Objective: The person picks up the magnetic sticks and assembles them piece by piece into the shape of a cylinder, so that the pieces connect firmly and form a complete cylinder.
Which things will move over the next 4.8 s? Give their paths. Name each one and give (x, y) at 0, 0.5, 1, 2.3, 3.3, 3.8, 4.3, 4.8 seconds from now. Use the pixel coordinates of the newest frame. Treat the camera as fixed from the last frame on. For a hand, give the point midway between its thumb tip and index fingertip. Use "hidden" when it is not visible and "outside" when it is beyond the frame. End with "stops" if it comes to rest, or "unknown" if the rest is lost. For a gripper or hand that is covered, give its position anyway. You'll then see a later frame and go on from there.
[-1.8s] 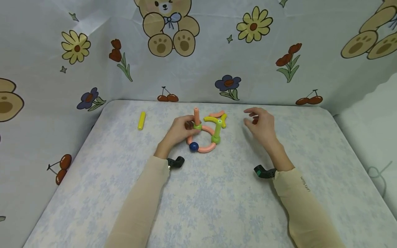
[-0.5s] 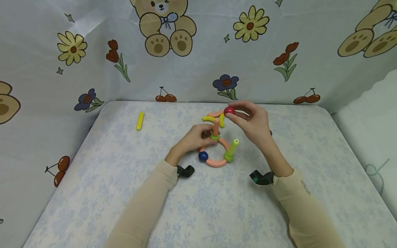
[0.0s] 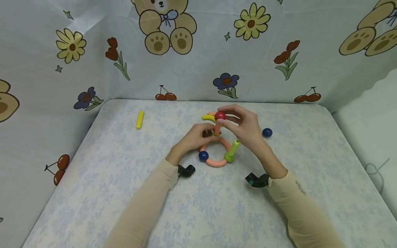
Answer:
magnetic stick structure with pink ring base: (216, 149) (216, 148) (212, 142) stops
red magnetic ball: (220, 116) (219, 116) (211, 110) stops
green magnetic ball: hidden hidden (255, 131) (238, 115) (230, 125) stops
curved yellow magnetic stick: (222, 119) (222, 119) (222, 119) (222, 119) (222, 119) (221, 117) (225, 117) (230, 117)
left hand: (222, 137) (221, 136) (215, 131) stops
right hand: (222, 116) (234, 107) (256, 122) (241, 116) (232, 116) (225, 126) (235, 127) (236, 119)

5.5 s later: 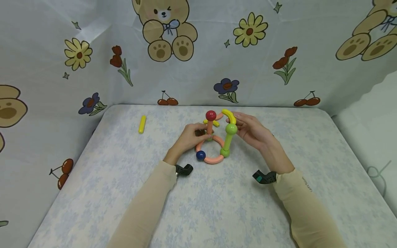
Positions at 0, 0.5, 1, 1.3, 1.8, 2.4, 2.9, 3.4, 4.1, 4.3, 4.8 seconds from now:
red magnetic ball: (211, 115) (209, 114) (210, 112) (214, 112) (219, 113) (220, 114) (221, 114) (224, 111) (223, 111) (221, 113) (217, 115)
straight yellow magnetic stick: (142, 124) (142, 124) (142, 124) (142, 124) (142, 124) (154, 123) (164, 122) (201, 128) (205, 139) (205, 144) (205, 147)
left hand: (215, 134) (215, 134) (214, 132) (215, 132) (216, 133) (160, 113) (166, 120) (204, 128) (207, 139) (210, 133) (219, 137)
right hand: (233, 114) (230, 116) (224, 134) (219, 134) (218, 134) (219, 133) (218, 134) (220, 132) stops

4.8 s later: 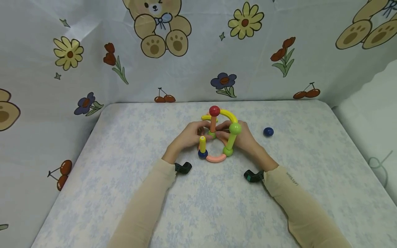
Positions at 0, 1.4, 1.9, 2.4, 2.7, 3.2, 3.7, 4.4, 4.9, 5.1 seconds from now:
magnetic stick structure with pink ring base: (216, 141) (196, 127) (198, 130) (200, 134) (200, 134) (198, 133) stops
red magnetic ball: (214, 111) (182, 105) (181, 110) (185, 112) (185, 112) (182, 112) (179, 112) stops
green magnetic ball: (235, 128) (208, 106) (208, 104) (211, 106) (211, 106) (206, 105) stops
blue magnetic ball: (268, 132) (263, 128) (229, 116) (205, 126) (203, 130) (203, 130) (200, 129) stops
straight yellow magnetic stick: (203, 144) (192, 137) (201, 138) (205, 141) (205, 142) (202, 142) stops
curved yellow magnetic stick: (230, 114) (195, 100) (193, 102) (197, 104) (197, 103) (193, 104) stops
curved yellow magnetic stick: (208, 117) (208, 117) (208, 117) (208, 117) (208, 117) (208, 117) (209, 119) (210, 122) (213, 123) (215, 124)
left hand: (217, 133) (191, 127) (193, 132) (195, 135) (194, 134) (192, 135) (189, 134) (191, 132) stops
right hand: (220, 130) (263, 130) (232, 115) (207, 127) (206, 129) (222, 115) (214, 117) (214, 120) (216, 123) (217, 124)

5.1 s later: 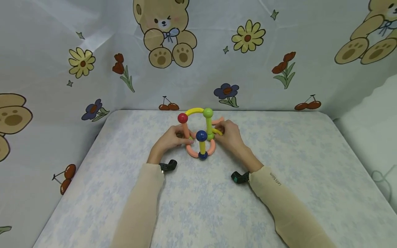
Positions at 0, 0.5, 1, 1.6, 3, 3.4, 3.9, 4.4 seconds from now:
blue magnetic ball: (201, 136) (202, 136) (202, 137) (202, 138) (204, 139) (204, 139) (205, 139) (211, 140)
curved yellow magnetic stick: (217, 132) (217, 133) (220, 126) (216, 123) (212, 127) (212, 126) (214, 128) (219, 128)
right hand: (219, 132) (221, 134) (224, 130) (218, 124) (222, 122) (220, 126) (211, 135) (213, 134)

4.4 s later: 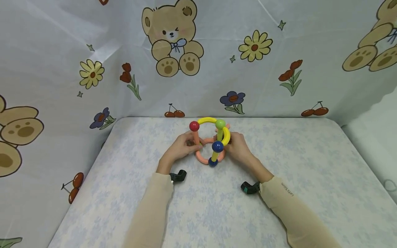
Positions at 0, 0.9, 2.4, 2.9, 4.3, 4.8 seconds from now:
red magnetic ball: (194, 126) (197, 131) (197, 139) (198, 141) stops
green magnetic ball: (220, 124) (220, 121) (197, 117) (196, 119) stops
blue magnetic ball: (218, 147) (229, 142) (222, 122) (221, 123) stops
straight yellow magnetic stick: (215, 156) (225, 153) (219, 135) stops
curved yellow magnetic stick: (207, 119) (206, 120) (190, 128) (189, 130) stops
curved yellow magnetic stick: (226, 136) (231, 129) (210, 116) (209, 116) stops
curved pink magnetic stick: (228, 127) (228, 127) (228, 127) (228, 127) (227, 130) (232, 135)
left hand: (205, 146) (204, 151) (198, 135) (200, 137) stops
right hand: (220, 141) (222, 135) (221, 139) (218, 141) (229, 134) (236, 135)

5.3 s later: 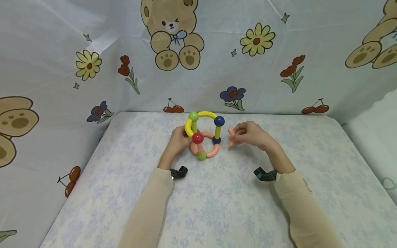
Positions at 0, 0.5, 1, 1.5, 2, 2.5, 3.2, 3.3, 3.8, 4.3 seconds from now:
magnetic stick structure with pink ring base: (205, 137) (205, 137) (204, 137) (204, 137) (204, 137) (205, 135) (217, 131) stops
red magnetic ball: (197, 138) (198, 138) (199, 137) (198, 137) (199, 137) (200, 135) (227, 130) (230, 130) (231, 129) (229, 132)
green magnetic ball: (193, 116) (193, 117) (194, 116) (193, 116) (193, 116) (192, 115) (204, 118) stops
blue magnetic ball: (219, 121) (219, 121) (219, 121) (219, 121) (218, 122) (218, 119) (227, 110) stops
straight yellow magnetic stick: (218, 132) (217, 130) hidden hidden hidden hidden (224, 121) stops
curved yellow magnetic stick: (188, 128) (188, 128) (188, 128) (188, 128) (188, 128) (189, 127) (212, 129) stops
curved yellow magnetic stick: (207, 114) (207, 114) (207, 114) (207, 114) (207, 114) (207, 112) (213, 110) stops
curved pink magnetic stick: (233, 136) (220, 135) (215, 134) (214, 134) (214, 135) (214, 133) (234, 120) (236, 119) (235, 117) (235, 121)
left hand: (199, 134) (199, 134) (200, 133) (200, 133) (200, 133) (199, 133) (210, 136) (211, 137) stops
right hand: (234, 137) (221, 136) (217, 133) (214, 134) (210, 145) (204, 153) (224, 148) (226, 148) (231, 144) (229, 146)

